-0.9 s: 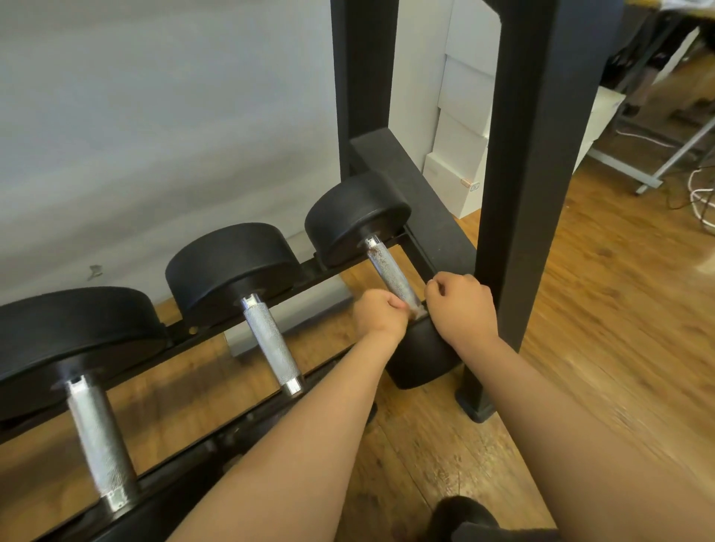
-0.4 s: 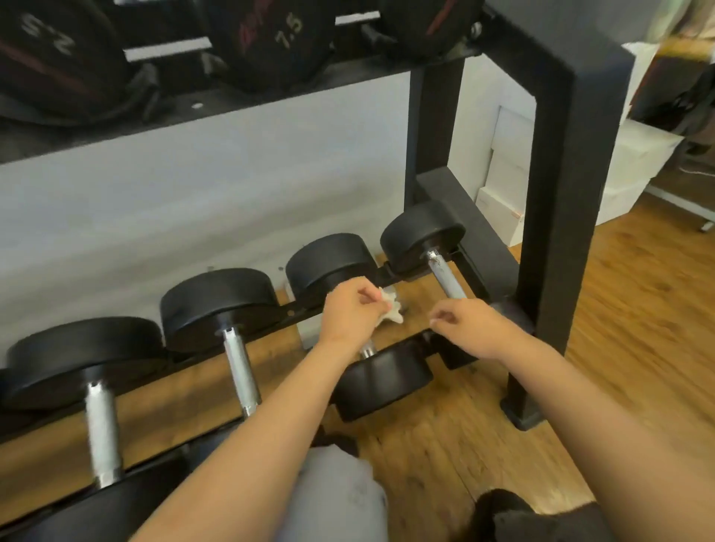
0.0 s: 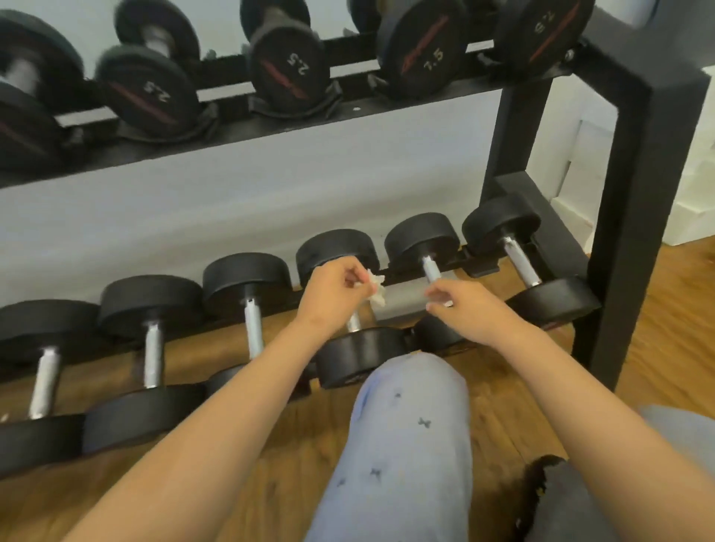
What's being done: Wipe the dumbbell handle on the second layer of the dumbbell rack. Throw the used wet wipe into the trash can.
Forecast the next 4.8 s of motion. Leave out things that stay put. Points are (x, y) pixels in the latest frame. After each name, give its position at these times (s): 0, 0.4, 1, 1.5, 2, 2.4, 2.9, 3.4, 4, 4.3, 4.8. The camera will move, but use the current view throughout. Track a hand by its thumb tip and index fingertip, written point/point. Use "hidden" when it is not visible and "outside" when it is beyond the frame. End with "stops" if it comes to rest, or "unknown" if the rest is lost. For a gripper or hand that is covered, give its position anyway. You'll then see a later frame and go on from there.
crumpled white wet wipe: (375, 288) (256, 322) (286, 278) (161, 171) outside hidden hidden hidden hidden hidden hidden
left hand: (374, 286)/(371, 286) (256, 317)/(251, 318) (288, 281)/(282, 275) (161, 183)/(152, 171) outside unknown
right hand: (430, 303)/(420, 292) (315, 326)/(306, 309) (315, 278)/(309, 272) (219, 188)/(210, 186) (16, 6)/(18, 37) outside unknown

